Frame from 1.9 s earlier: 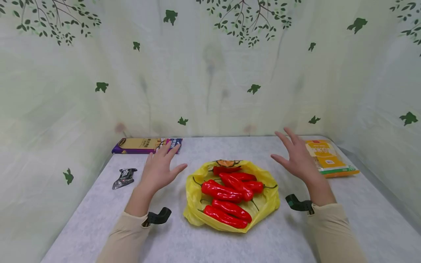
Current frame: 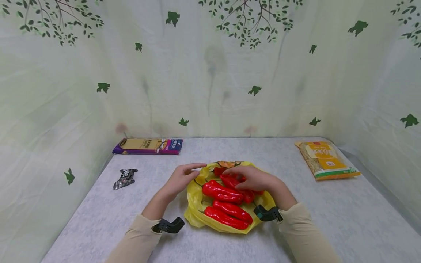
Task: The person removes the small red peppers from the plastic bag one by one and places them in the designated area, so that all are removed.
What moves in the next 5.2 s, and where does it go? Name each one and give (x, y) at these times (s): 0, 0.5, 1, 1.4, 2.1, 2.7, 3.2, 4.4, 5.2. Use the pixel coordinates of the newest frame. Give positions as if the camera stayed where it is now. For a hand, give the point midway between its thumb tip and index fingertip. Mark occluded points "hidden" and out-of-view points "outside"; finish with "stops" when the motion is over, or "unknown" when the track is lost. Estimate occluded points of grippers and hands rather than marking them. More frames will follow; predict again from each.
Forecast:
red pepper: (236, 184) (235, 185) (233, 179) (235, 170) (252, 148) (276, 147) (280, 158) (278, 166) (279, 165)
right hand: (223, 183) (222, 184) (220, 171) (225, 168) (244, 147) (268, 143) (272, 152) (271, 161) (267, 154)

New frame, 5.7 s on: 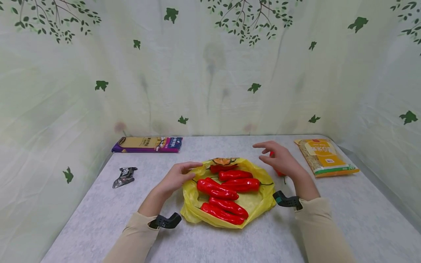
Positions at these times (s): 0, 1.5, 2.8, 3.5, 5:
red pepper: (216, 189) (216, 189) (215, 189) (220, 183) (276, 145)
right hand: (250, 153) (213, 186) (209, 190) (217, 182) (272, 145)

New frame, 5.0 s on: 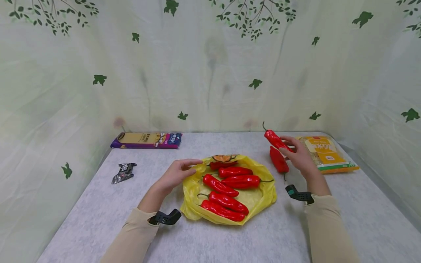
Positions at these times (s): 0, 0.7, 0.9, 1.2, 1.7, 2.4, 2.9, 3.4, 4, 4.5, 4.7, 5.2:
red pepper: (277, 142) (287, 150) (288, 152) (287, 155) (286, 155) (287, 157) stops
right hand: (273, 142) (285, 151) (285, 153) (284, 156) (284, 159) (281, 147) (260, 142) (232, 157) (228, 175) (229, 182) (229, 183) (230, 185)

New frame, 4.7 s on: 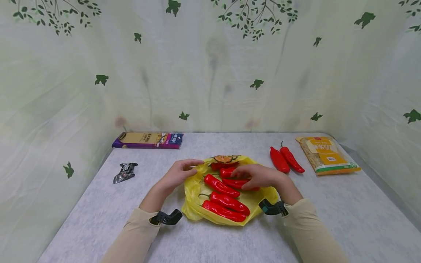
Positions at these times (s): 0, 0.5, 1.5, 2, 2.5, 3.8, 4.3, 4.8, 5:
red pepper: (239, 184) (239, 183) (240, 177) (247, 161) (263, 147) (296, 150) (297, 155) stops
right hand: (230, 183) (231, 186) (233, 179) (241, 163) (259, 148) (292, 149) (292, 154) (291, 153) (291, 151)

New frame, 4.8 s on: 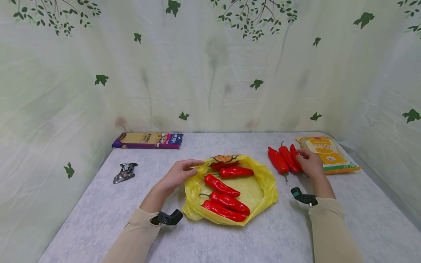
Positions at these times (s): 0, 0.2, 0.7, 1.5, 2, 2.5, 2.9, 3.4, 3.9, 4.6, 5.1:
red pepper: (221, 186) (221, 186) (221, 186) (221, 186) (221, 186) (221, 186) (218, 184) (218, 184) (220, 185) (229, 181) (237, 174)
right hand: (291, 152) (290, 151) (286, 141) (246, 146) (227, 160) (214, 179) (211, 185) (210, 185) (212, 185) (225, 182) (236, 176)

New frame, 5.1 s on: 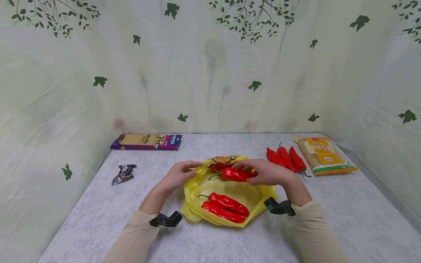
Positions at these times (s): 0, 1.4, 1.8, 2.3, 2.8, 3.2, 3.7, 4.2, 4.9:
red pepper: (236, 175) (286, 167) (294, 172) (295, 181) (295, 179) (303, 185) stops
right hand: (234, 177) (282, 169) (290, 173) (291, 180) (290, 180) (290, 171) (273, 161) (256, 163) (245, 170)

